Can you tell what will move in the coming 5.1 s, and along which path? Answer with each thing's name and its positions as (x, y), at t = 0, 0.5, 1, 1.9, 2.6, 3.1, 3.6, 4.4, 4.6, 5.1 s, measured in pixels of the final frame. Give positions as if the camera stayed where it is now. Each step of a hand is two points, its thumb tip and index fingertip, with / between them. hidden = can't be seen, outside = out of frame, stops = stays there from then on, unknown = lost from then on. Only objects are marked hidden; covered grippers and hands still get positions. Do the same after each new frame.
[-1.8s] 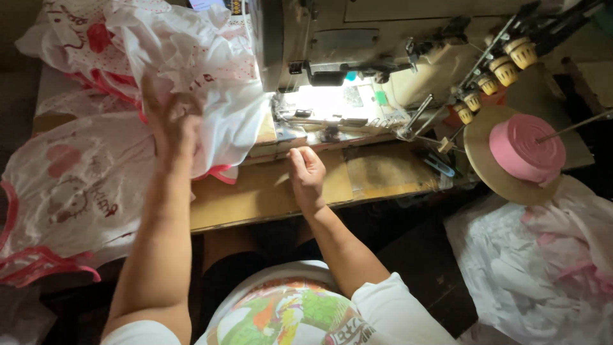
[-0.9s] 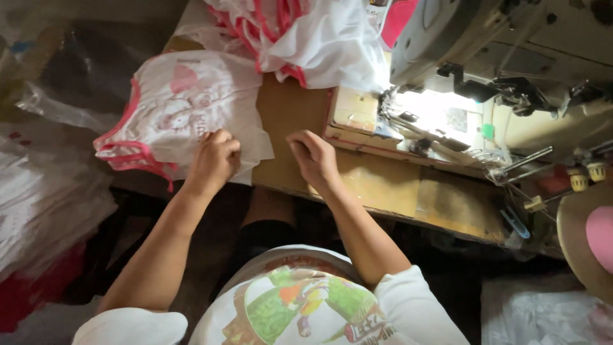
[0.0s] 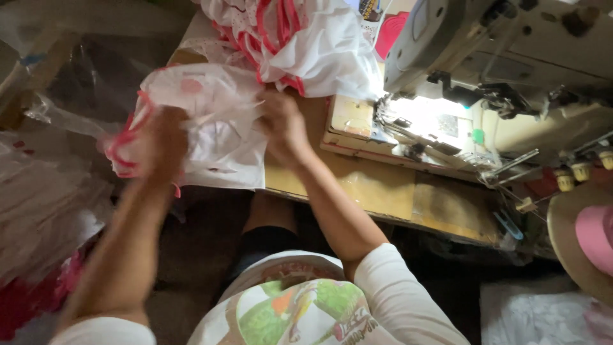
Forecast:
white Hello Kitty top with pink trim: (201, 125) (322, 214) (343, 179) (343, 178) (344, 182) (345, 150) (346, 137) (342, 134) (344, 125) (352, 91)
left hand: (191, 134)/(194, 117) (250, 174)/(256, 176) (370, 123)/(373, 109) (374, 115)/(382, 123) (383, 143)/(381, 115) (318, 149)/(332, 144) (339, 109)/(348, 104) (330, 130)/(346, 122) (330, 112)/(343, 106) (363, 99)/(355, 79)
right hand: (259, 123)/(256, 112) (419, 190)/(420, 180) (373, 143)/(385, 135) (385, 141)/(373, 146) (380, 145)/(374, 152) (376, 151)/(371, 158) stops

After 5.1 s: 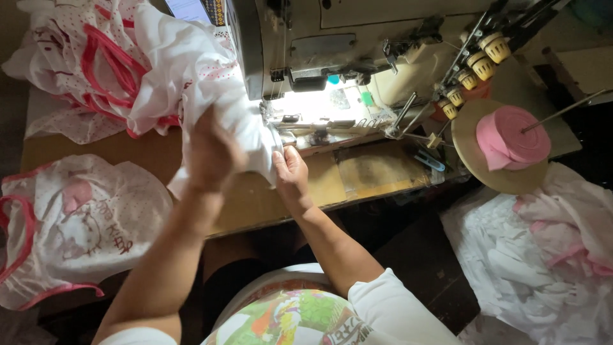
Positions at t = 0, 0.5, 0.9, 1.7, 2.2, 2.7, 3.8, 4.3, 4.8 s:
white Hello Kitty top with pink trim: (228, 110) (211, 99) (213, 111) stops
white Hello Kitty top with pink trim: (81, 228) (81, 228) (81, 228) (67, 227) (248, 267) (252, 210) (246, 208) (256, 196) (246, 192)
left hand: (236, 117)/(217, 102) (246, 144)/(254, 133) (143, 237)/(144, 231) (130, 258)/(109, 231) (149, 281)/(150, 267) (270, 136)/(264, 115) (274, 162)/(271, 135) (250, 171)/(250, 156) (211, 199)/(227, 173)
right hand: (279, 151)/(277, 163) (283, 149)/(282, 160) (229, 196)/(223, 193) (152, 221)/(141, 222) (325, 187)/(325, 203) (275, 136)/(273, 137) (280, 163)/(274, 171) (292, 156)/(296, 151) (282, 172)/(282, 182)

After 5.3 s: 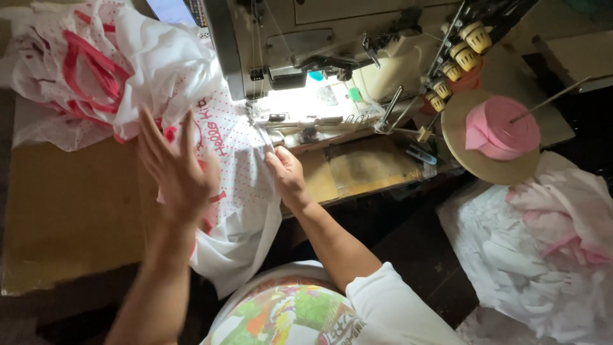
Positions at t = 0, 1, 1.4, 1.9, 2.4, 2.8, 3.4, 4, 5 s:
white Hello Kitty top with pink trim: (230, 177) (227, 182) (226, 182) (228, 179) (225, 168) (228, 169) (227, 164) (227, 164) (233, 162)
left hand: (207, 147)/(200, 120) (213, 247)/(229, 230) (202, 213)/(223, 197) (205, 218)/(220, 196) (214, 179)/(198, 141) (211, 208)/(217, 173) (208, 190)/(217, 165) (197, 184)/(206, 167) (238, 98)/(228, 81)
right hand: (272, 154)/(271, 162) (279, 176)/(276, 174) (270, 157)/(268, 167) (282, 159)/(275, 160) (270, 158)/(267, 161) (281, 170)/(285, 156) (270, 160)/(270, 167) (273, 165)/(272, 173) (275, 167)/(274, 175)

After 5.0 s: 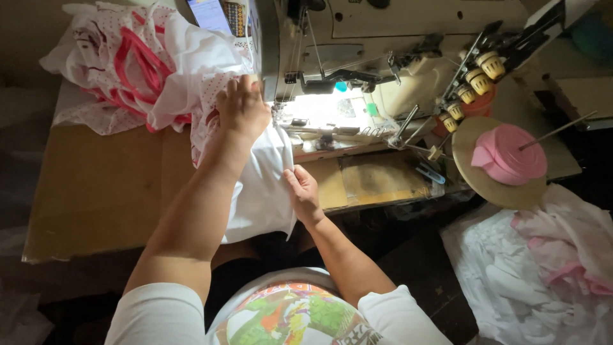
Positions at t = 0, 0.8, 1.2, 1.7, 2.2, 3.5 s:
white Hello Kitty top with pink trim: (251, 163) (251, 166) (250, 167) (254, 158) (249, 171) (241, 143)
left hand: (262, 104)/(255, 89) (262, 103)/(256, 90) (259, 104)/(259, 90) (256, 167)/(255, 141) (223, 218)/(238, 195) (217, 141)/(223, 135)
right hand: (290, 171)/(288, 179) (288, 174)/(288, 182) (287, 179)/(289, 191) (297, 183)/(302, 174) (303, 182)/(300, 176) (285, 164)/(284, 174)

